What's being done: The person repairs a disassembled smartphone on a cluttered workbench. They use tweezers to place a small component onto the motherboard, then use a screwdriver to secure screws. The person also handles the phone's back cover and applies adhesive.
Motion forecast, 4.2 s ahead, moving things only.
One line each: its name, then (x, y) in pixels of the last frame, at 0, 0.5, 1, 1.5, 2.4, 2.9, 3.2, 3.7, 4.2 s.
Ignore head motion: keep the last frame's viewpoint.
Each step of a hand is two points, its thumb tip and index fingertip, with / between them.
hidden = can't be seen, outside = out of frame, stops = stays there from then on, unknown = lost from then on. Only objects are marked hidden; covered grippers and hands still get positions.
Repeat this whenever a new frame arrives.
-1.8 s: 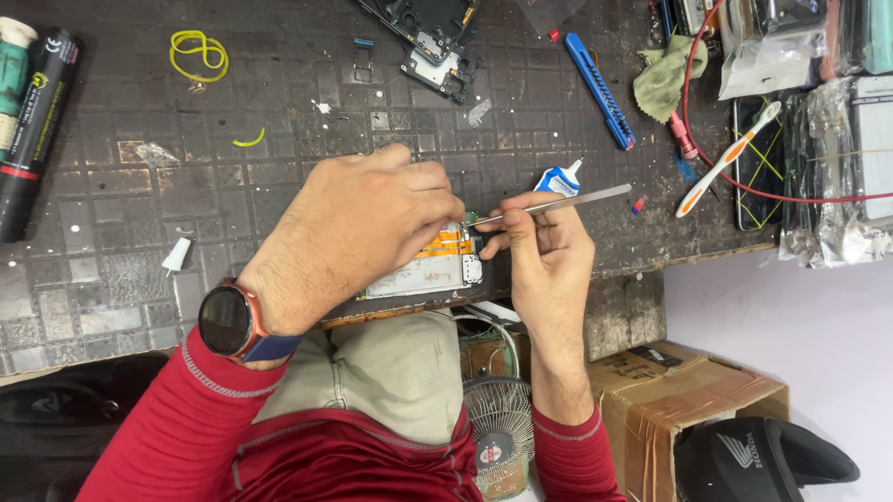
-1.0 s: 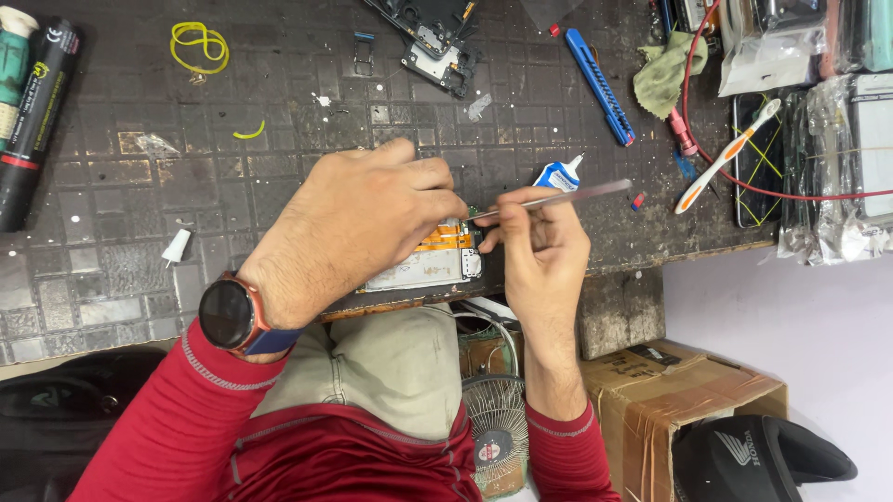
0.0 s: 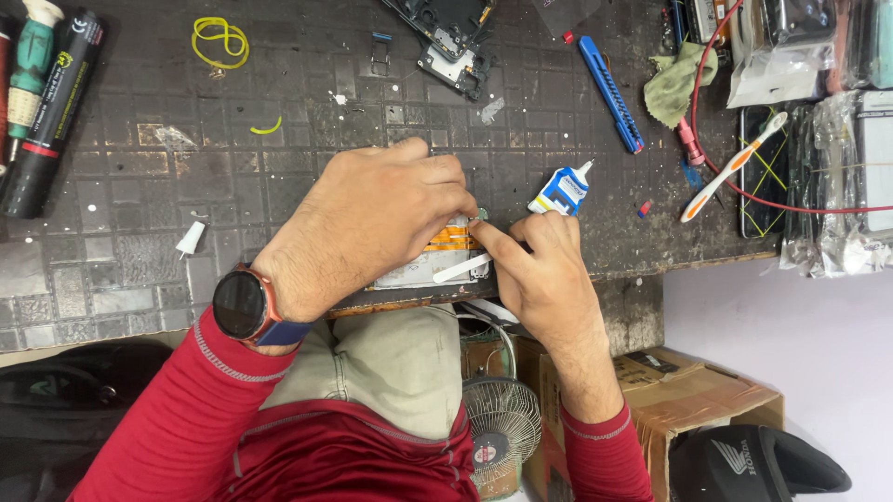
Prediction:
metal tweezers: (483, 259) (486, 256) (484, 254) (493, 246) (557, 216) stops
right hand: (498, 254)/(479, 228) (499, 248)/(478, 223) (500, 248)/(476, 212) (510, 237)/(492, 205) (508, 209)/(511, 199) (506, 210)/(509, 202) stops

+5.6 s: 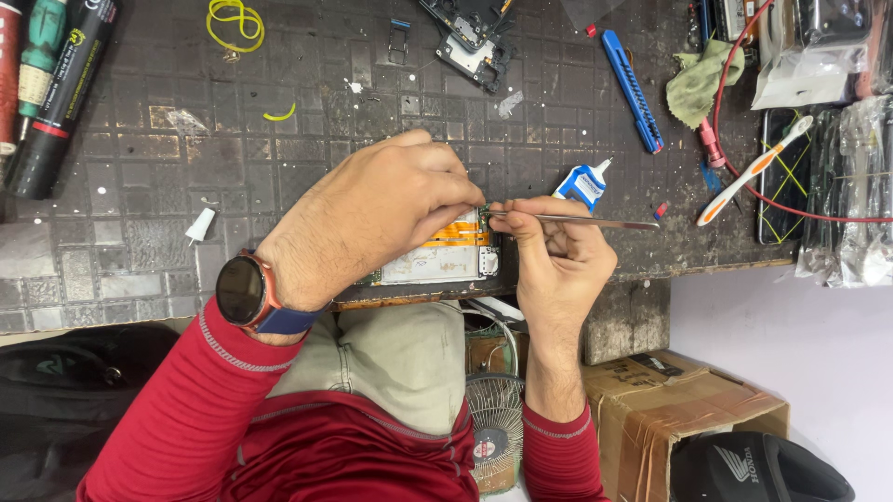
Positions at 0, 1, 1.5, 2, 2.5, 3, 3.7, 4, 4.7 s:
metal tweezers: (572, 219) (573, 225) (571, 223) (562, 238) (570, 227) (562, 233) (572, 228) (569, 230) (564, 236)
right hand: (516, 208)/(521, 202) (517, 211)/(522, 207) (515, 211)/(521, 207) (502, 214)/(506, 211) (510, 212)/(515, 207) (501, 210)/(504, 210) stops

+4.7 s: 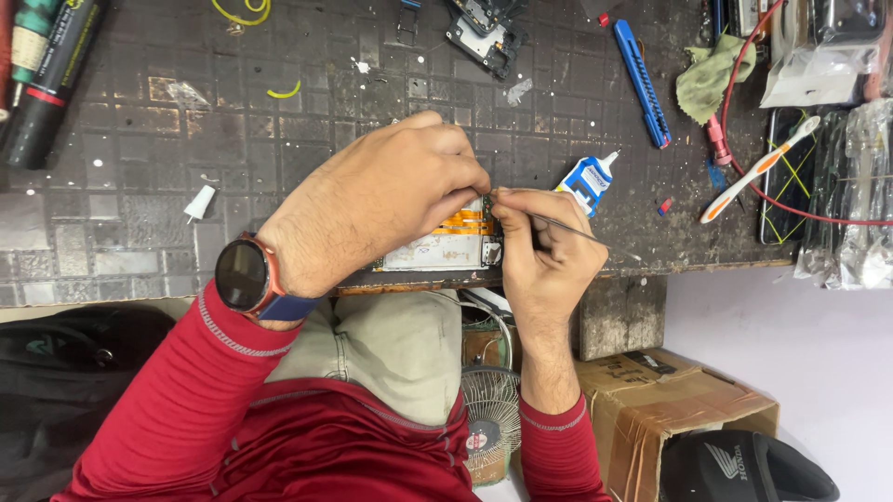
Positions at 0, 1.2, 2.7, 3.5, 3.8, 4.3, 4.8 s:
metal tweezers: (569, 229) (700, 172) (673, 145) stops
opened smartphone with orange flex cable: (433, 240) (411, 223) stops
black motherboard cover plate: (484, 45) (484, 45) (484, 45) (470, 53) (459, 52) (474, 63) (524, 71)
left hand: (468, 203)/(473, 188) (201, 249)/(141, 212) (370, 282)/(304, 175) (368, 280)/(311, 175) stops
right hand: (504, 201)/(510, 195) (666, 213)/(697, 174) (501, 104)/(540, 46) (493, 104)/(507, 54) (474, 115)/(505, 50) (513, 88)/(515, 66) (569, 71)/(560, 39)

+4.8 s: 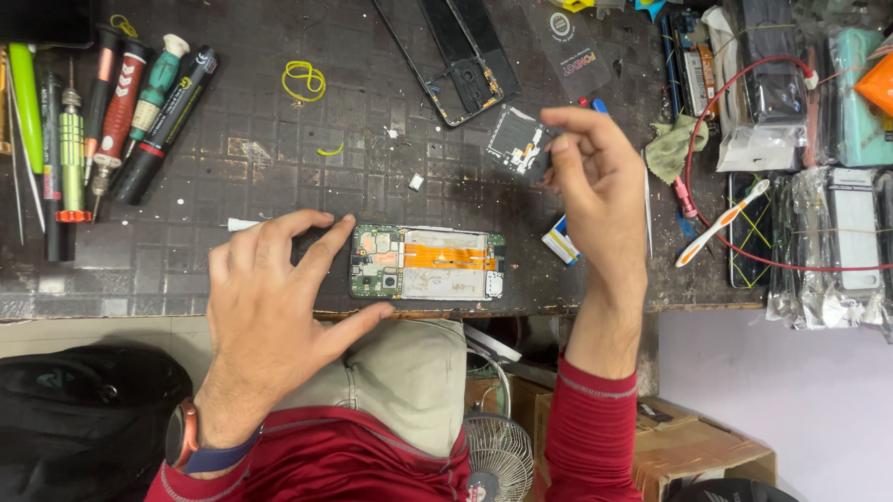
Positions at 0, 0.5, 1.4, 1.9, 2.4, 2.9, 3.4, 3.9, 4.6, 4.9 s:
black motherboard cover plate: (520, 144) (429, 279) (386, 271) (379, 264) stops
left hand: (383, 310)/(345, 221) (373, 333)/(355, 261) (351, 309)/(328, 273) (350, 293)/(337, 256) (355, 288)/(343, 262) (359, 292)/(360, 255) (353, 296)/(363, 266) (361, 298)/(369, 254) (376, 282)/(379, 245) (371, 286)/(372, 253)
right hand: (557, 144)/(549, 120) (440, 303)/(454, 231) (383, 316)/(404, 233) (376, 313)/(390, 227) (379, 299)/(386, 234) (378, 295)/(380, 230) (390, 311)/(384, 256) (390, 321)/(395, 263) (455, 323)/(497, 277) (453, 324)/(497, 279)

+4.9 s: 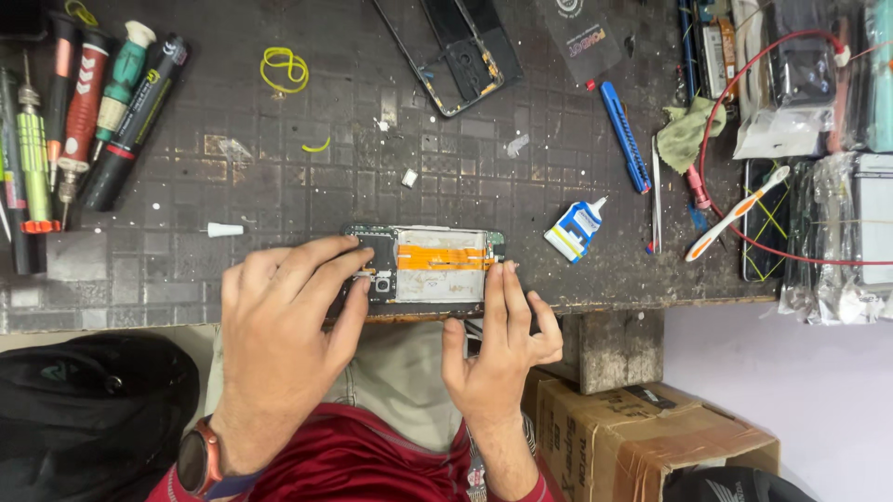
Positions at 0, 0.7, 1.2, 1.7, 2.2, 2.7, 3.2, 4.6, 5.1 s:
black phone rim frame: (440, 40) (440, 40) (440, 40) (440, 40) (440, 40) (440, 40) (439, 45) (436, 296) (412, 318)
left hand: (364, 287)/(364, 253) (283, 308)/(272, 295) (141, 253)/(152, 253) (115, 287)/(131, 284) (228, 322)/(215, 319) (286, 342)/(266, 338) (286, 359)/(274, 349) (416, 351)/(436, 350) (403, 374)/(377, 339)
right hand: (453, 320)/(498, 274) (463, 382)/(534, 312) (265, 282)/(243, 175) outside/(196, 342) (412, 383)/(444, 324) (516, 267)/(537, 235) (467, 111)/(470, 95) (444, 348)/(556, 201) (434, 360)/(469, 244)

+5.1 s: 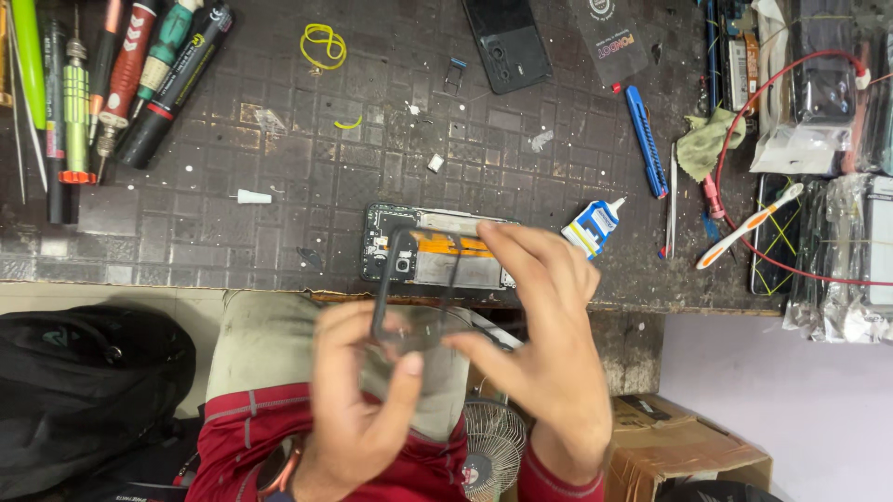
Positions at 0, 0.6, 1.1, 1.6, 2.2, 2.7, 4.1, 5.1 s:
black motherboard cover plate: (389, 243) (389, 243) (389, 243) (400, 235) (389, 244) hidden (402, 256) hidden
black phone rim frame: (440, 290) (447, 252) (447, 251) (444, 253) (432, 234) (455, 229) (460, 258) (465, 231)
left hand: (414, 356)/(391, 319) (374, 270)/(354, 222) (378, 267)/(360, 230) (418, 262)/(393, 192) (406, 220)/(407, 209) (404, 219)/(396, 208) (392, 206)/(410, 192) (439, 238)/(449, 221)
right hand: (445, 345)/(491, 230) (435, 314)/(446, 202) (433, 299)/(443, 204) (432, 299)/(448, 200) (437, 256)/(455, 209) (482, 235)/(498, 210) (457, 269)/(453, 260) (483, 248)/(470, 221)

